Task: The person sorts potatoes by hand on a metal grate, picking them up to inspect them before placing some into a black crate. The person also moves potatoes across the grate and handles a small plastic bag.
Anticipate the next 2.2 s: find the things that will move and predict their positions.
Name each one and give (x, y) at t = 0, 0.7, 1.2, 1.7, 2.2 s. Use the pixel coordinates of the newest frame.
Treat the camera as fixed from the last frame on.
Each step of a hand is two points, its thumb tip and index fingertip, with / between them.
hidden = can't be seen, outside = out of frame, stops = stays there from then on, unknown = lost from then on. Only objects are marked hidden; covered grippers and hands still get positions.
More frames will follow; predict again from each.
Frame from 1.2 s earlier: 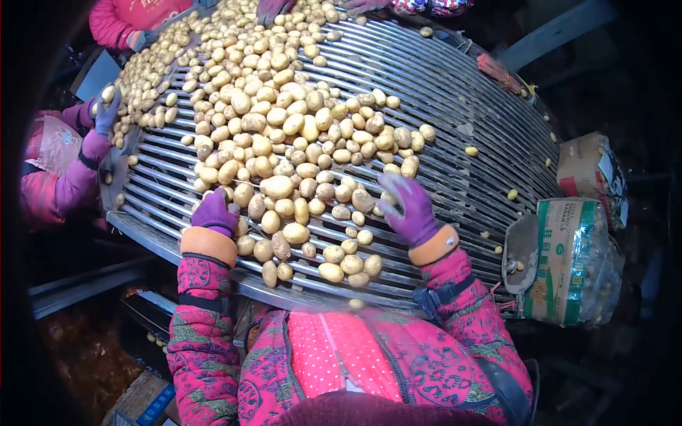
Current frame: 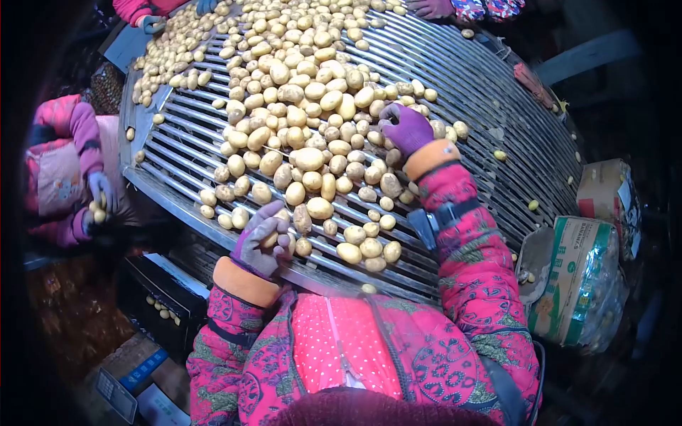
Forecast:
handful of small potatoes: (275, 232) (232, 283) hidden hidden hidden
bunch of loose potatoes: (339, 170) (339, 170) (342, 180) (348, 159) (328, 155)
left hand: (273, 219)/(280, 206) (225, 262)/(231, 249) (242, 330)/(232, 323) (309, 196)/(313, 161) (255, 160)/(264, 137)
right hand: (381, 124)/(384, 118) (389, 258)/(387, 242) (339, 225)/(331, 203) (387, 172)/(388, 145) (385, 194)/(384, 165)

